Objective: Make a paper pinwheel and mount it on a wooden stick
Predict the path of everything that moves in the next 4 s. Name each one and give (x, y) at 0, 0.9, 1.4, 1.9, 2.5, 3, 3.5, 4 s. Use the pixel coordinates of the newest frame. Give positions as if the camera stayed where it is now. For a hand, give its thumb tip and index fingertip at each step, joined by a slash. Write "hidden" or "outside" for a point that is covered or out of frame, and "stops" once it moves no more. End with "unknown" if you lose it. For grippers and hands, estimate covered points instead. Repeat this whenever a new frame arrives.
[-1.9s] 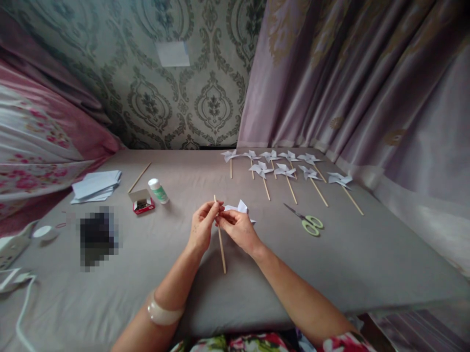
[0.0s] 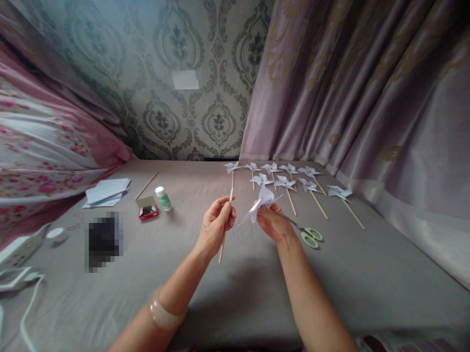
wooden stick: (226, 226) (247, 216) (248, 219) stops
white paper pinwheel: (260, 204) (264, 215) (262, 219) stops
left hand: (234, 203)/(235, 200) (251, 221)/(251, 216) (250, 225)/(250, 220) stops
right hand: (259, 208)/(261, 208) (262, 212)/(262, 220) (261, 214)/(264, 223) stops

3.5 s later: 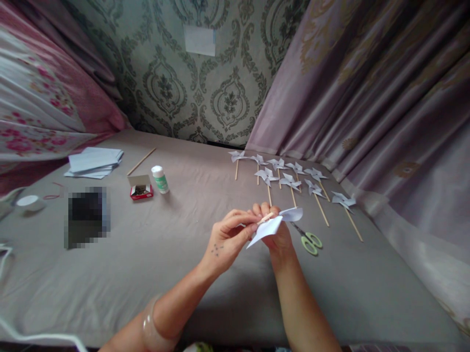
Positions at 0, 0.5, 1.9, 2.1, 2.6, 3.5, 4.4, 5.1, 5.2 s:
wooden stick: (261, 221) (262, 222) (261, 221) (261, 221) (260, 221) (260, 221) hidden (233, 226) (232, 228)
white paper pinwheel: (274, 224) (275, 225) (276, 224) (275, 224) (276, 223) (275, 222) (257, 201) (266, 206) (265, 210)
left hand: (259, 227)/(262, 223) (261, 228)/(263, 224) (259, 228)/(263, 224) (260, 228)/(263, 224) (259, 228)/(262, 225) (258, 227)/(262, 224) (249, 218)/(246, 220) (253, 222)/(255, 217) (253, 223)/(257, 218)
right hand: (272, 219)/(271, 226) (273, 219)/(272, 224) (274, 218)/(272, 225) (273, 217)/(273, 225) (274, 217)/(272, 225) (273, 218)/(272, 225) (253, 206)/(252, 202) (259, 211)/(264, 207) (262, 214)/(266, 213)

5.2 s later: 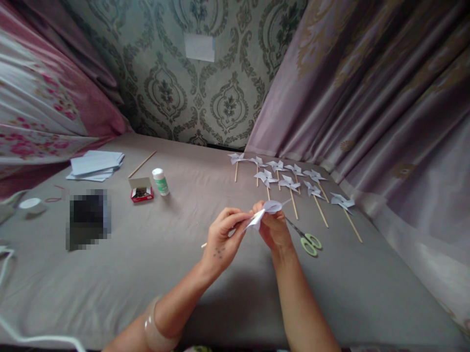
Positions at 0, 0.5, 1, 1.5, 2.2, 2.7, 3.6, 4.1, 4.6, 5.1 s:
wooden stick: (232, 229) (238, 233) (237, 234) (236, 232) (236, 230) (213, 225) (235, 203) (242, 208) (242, 209) (243, 205)
white paper pinwheel: (264, 211) (273, 222) (272, 224) (274, 224) (270, 219) (212, 183) (246, 170) (255, 177) stops
left hand: (252, 224)/(256, 219) (253, 229)/(261, 224) (255, 228)/(263, 225) (253, 229)/(262, 225) (253, 225)/(259, 223) (217, 197)/(212, 197) (240, 213)/(236, 211) (246, 218)/(244, 217) stops
right hand: (261, 215)/(265, 214) (269, 220)/(273, 223) (270, 221)/(274, 225) (271, 219)/(275, 226) (277, 215)/(268, 209) (208, 241)/(212, 247) (254, 203)/(250, 203) (245, 218)/(237, 218) (255, 224)/(242, 222) (276, 201)/(269, 185)

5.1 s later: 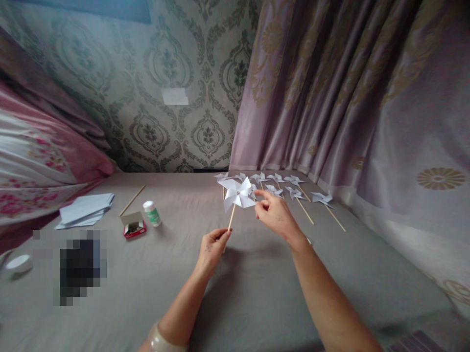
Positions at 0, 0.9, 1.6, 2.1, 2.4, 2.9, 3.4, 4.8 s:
wooden stick: (231, 221) (231, 221) (229, 222) (220, 221) (220, 221) (235, 205) hidden (235, 205)
white paper pinwheel: (239, 193) (239, 193) (235, 193) (213, 191) (215, 193) (231, 187) hidden (232, 190)
left hand: (233, 232)/(233, 233) (234, 232)/(233, 233) (233, 231)/(232, 234) (226, 228)/(225, 229) (226, 228)/(225, 230) (224, 229)/(223, 231) (225, 229)/(223, 231) (225, 233)/(223, 236)

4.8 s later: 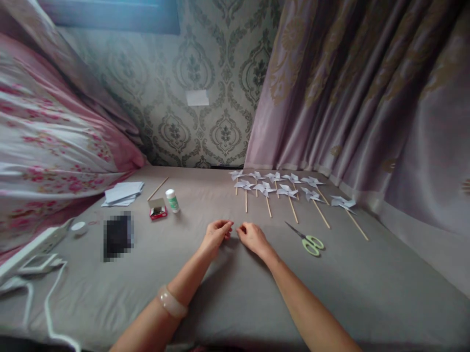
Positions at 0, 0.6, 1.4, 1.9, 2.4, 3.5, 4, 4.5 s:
black smartphone: (117, 236) (117, 236) (120, 233) (173, 226) (231, 217) (245, 214) (236, 211) (238, 211)
left hand: (235, 222)/(233, 226) (143, 229)/(119, 227) (135, 235)/(109, 234) unknown
right hand: (239, 230)/(238, 233) (239, 233)/(239, 237) (239, 231)/(238, 233) (231, 235)/(229, 239) (243, 205)/(227, 204) (255, 208)/(248, 207) (235, 233)/(239, 211) (236, 230)/(241, 214)

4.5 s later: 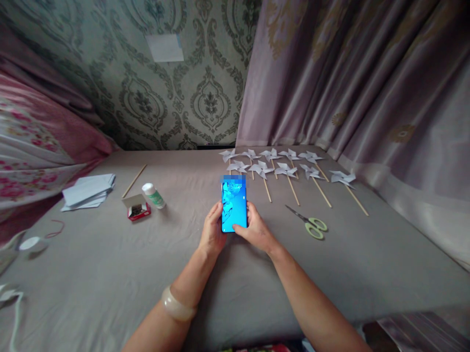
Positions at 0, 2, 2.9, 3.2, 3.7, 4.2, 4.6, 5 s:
right hand: (233, 225)/(237, 204) (236, 220)/(238, 210) (253, 183)/(237, 196) (245, 204)/(236, 202) (239, 223)/(235, 203) stops

